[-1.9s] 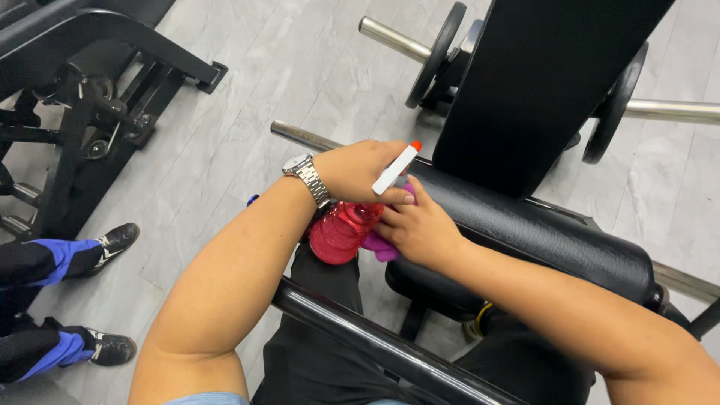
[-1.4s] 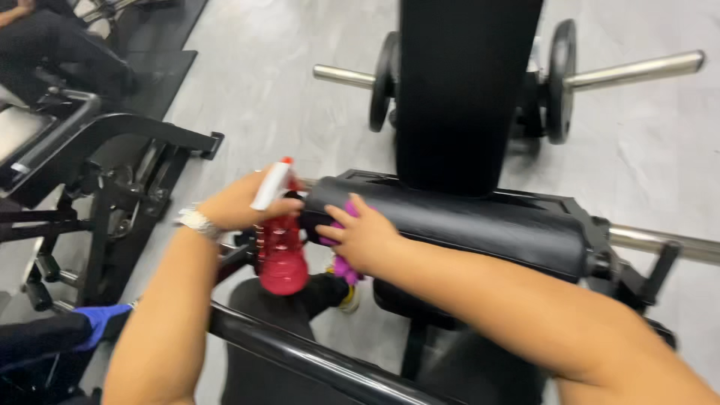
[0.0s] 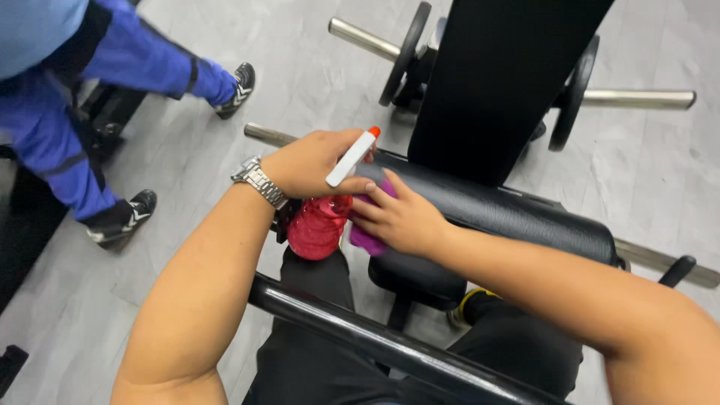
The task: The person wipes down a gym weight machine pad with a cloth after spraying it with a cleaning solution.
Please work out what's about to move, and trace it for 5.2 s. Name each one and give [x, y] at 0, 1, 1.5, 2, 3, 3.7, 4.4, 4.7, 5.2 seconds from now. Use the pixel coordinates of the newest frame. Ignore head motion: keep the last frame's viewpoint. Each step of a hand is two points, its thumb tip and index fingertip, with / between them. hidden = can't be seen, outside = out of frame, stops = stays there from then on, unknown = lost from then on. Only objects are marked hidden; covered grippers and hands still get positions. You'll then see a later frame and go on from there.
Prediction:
red spray bottle with white trigger head: [328, 205] [321, 202] [331, 232] [330, 223] [397, 303] [367, 272] [371, 276] [371, 275] [366, 271]
magenta cleaning cloth: [370, 220] [354, 224] [594, 268] outside [501, 263] [577, 244] [520, 220] [549, 223] [520, 268]
left hand: [379, 194]/[369, 165] [362, 184]/[344, 157] [378, 240]/[369, 204] [377, 227]/[414, 175] [405, 334]/[417, 293] [382, 266]/[373, 238] [377, 261]/[366, 237] [379, 259]/[370, 237] [376, 257]/[365, 233]
right hand: [366, 229]/[353, 222] [356, 226]/[358, 227] [616, 305]/[581, 245] outside [488, 285]/[514, 254] [553, 254]/[601, 244] [523, 248]/[517, 217] [548, 256]/[552, 233] [510, 310]/[521, 264]

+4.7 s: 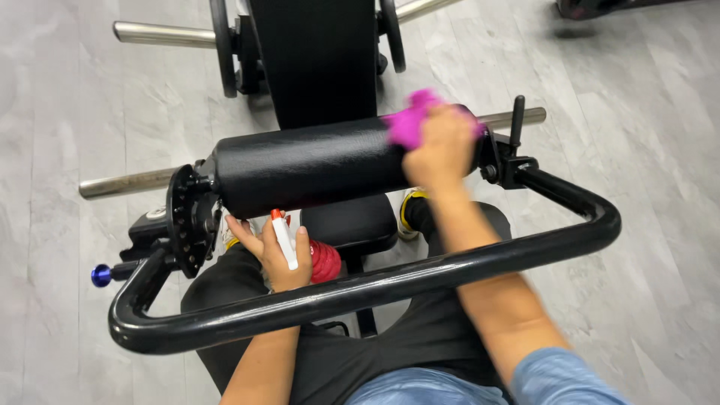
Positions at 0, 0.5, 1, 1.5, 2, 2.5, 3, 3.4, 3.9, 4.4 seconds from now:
red spray bottle with white trigger head: [304, 252] [296, 251] [288, 256] [282, 259] [362, 258] [381, 260] [275, 271] [259, 273] [272, 261] [257, 269]
magenta cleaning cloth: [419, 121] [417, 169] [379, 132] [358, 137] [411, 194] [420, 187] [441, 137] [241, 170] [435, 115] [262, 191]
left hand: [302, 234]/[282, 219] [298, 234]/[274, 218] [298, 241]/[279, 222] [291, 244]/[272, 224] [378, 268]/[378, 238] [393, 271]/[388, 257] [274, 258]/[268, 243] [265, 261]/[253, 246] [285, 257]/[275, 240] [257, 252]/[229, 243]
right hand: [431, 149]/[425, 128] [428, 207]/[416, 165] [375, 154]/[377, 128] [389, 168]/[355, 136] [460, 190]/[428, 174] [467, 184]/[430, 164] [427, 156]/[465, 133] [241, 202]/[213, 174] [446, 133]/[422, 119] [251, 226]/[239, 198]

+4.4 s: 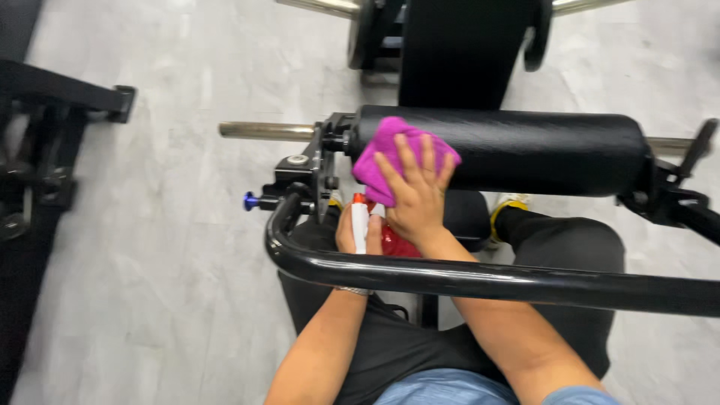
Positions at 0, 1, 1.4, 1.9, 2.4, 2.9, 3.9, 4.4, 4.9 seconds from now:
red spray bottle with white trigger head: [374, 232] [398, 223] [392, 223] [373, 224] [390, 224] [393, 218] [403, 222] [399, 224] [385, 234]
magenta cleaning cloth: [399, 160] [672, 151] [538, 155] [484, 167] [537, 165] [560, 171] [572, 150] [572, 174] [374, 158]
left hand: [377, 216]/[354, 201] [388, 199]/[375, 181] [375, 201]/[348, 170] [375, 208]/[367, 186] [385, 206]/[375, 189] [374, 197]/[348, 165] [402, 205]/[394, 190] [394, 207]/[387, 192] [377, 212]/[365, 198]
right hand: [379, 191]/[378, 161] [648, 169]/[706, 142] [519, 183]/[535, 150] [446, 186]/[471, 166] [515, 191]/[532, 168] [522, 187]/[560, 166] [570, 184]/[563, 155] [541, 194]/[587, 180] [375, 199]/[360, 184]

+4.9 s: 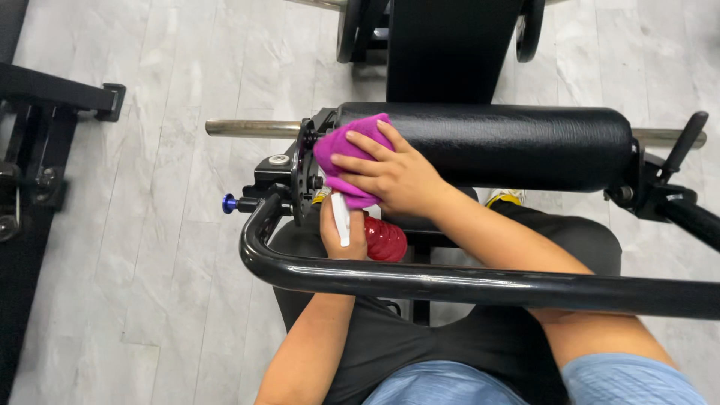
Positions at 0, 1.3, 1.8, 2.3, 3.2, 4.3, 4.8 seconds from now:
red spray bottle with white trigger head: [367, 234] [366, 231] [384, 231] [368, 234] [370, 236] [348, 231] [397, 233]
magenta cleaning cloth: [353, 158] [367, 141] [561, 176] [496, 169] [390, 133] [344, 163] [545, 187]
left hand: [358, 211]/[347, 197] [359, 219]/[348, 202] [379, 218]/[369, 199] [367, 223]/[359, 204] [371, 220]/[364, 201] [352, 212]/[341, 201] [412, 228]/[405, 210]
right hand: [355, 199]/[339, 184] [359, 167]/[335, 156] [550, 212]/[539, 193] [482, 209]/[476, 171] [403, 158]/[381, 142] [331, 186]/[315, 174] [545, 227]/[529, 198]

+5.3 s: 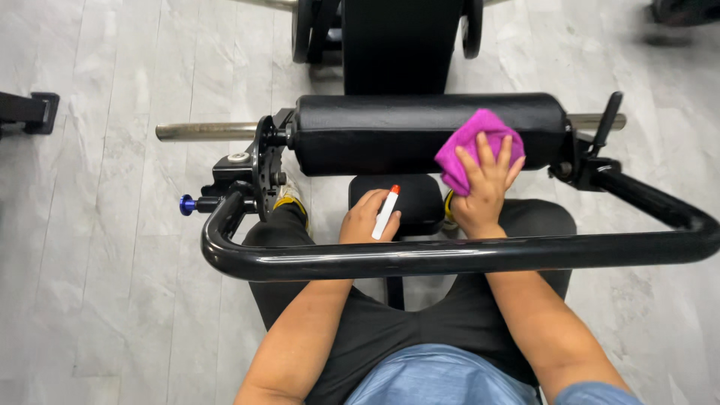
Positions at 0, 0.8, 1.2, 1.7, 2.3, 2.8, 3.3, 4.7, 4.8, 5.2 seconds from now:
red spray bottle with white trigger head: [384, 218] [354, 225] [331, 226] [339, 221] [345, 218] [339, 210] [348, 227] [346, 225] stops
magenta cleaning cloth: [477, 151] [337, 141] [385, 123] [310, 115] [306, 116] [306, 108] [336, 174] [380, 147] [456, 133] [531, 138]
left hand: [400, 220]/[392, 201] [353, 210]/[344, 199] [333, 213]/[320, 198] [351, 208]/[337, 192] [359, 207]/[342, 192] [351, 200]/[337, 185] [357, 214]/[298, 163] [357, 218]/[348, 195] [358, 216]/[350, 191] [355, 210]/[345, 189]
right hand: [465, 185]/[458, 155] [337, 183]/[333, 169] [392, 153]/[368, 138] [337, 150]/[302, 122] [329, 144]/[300, 113] [325, 128]/[305, 101] [364, 200]/[328, 186] [397, 179]/[370, 162] [462, 158]/[446, 143] [521, 167]/[516, 142]

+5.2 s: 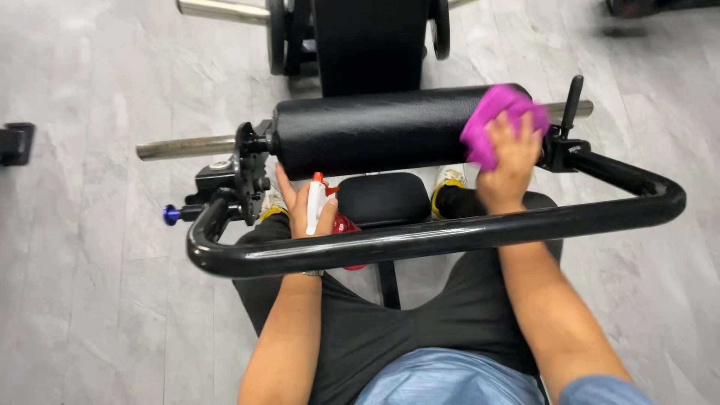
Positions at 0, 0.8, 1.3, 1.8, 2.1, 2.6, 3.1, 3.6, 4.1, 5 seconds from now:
red spray bottle with white trigger head: [330, 219] [387, 279] [375, 277] [357, 277] [381, 299] [344, 252] [358, 252] [350, 247] [361, 271] [361, 218]
magenta cleaning cloth: [501, 125] [574, 330] [578, 366] [388, 369] outside [435, 248] [408, 214] [410, 201] [405, 241] [395, 224]
left hand: [338, 207]/[327, 188] [403, 279]/[402, 249] [390, 279]/[390, 251] [376, 268]/[363, 249] [400, 292]/[391, 265] [375, 249]/[367, 228] [383, 238]/[375, 219] [382, 227]/[374, 210] [401, 236]/[396, 214] [386, 237]/[381, 212]
right hand: [494, 153]/[487, 129] [531, 314]/[540, 309] [533, 356]/[536, 356] [345, 380]/[348, 369] outside [451, 242]/[438, 231] [418, 230]/[418, 222] [451, 233]/[450, 229] [468, 249]/[467, 247] [439, 243]/[441, 243]

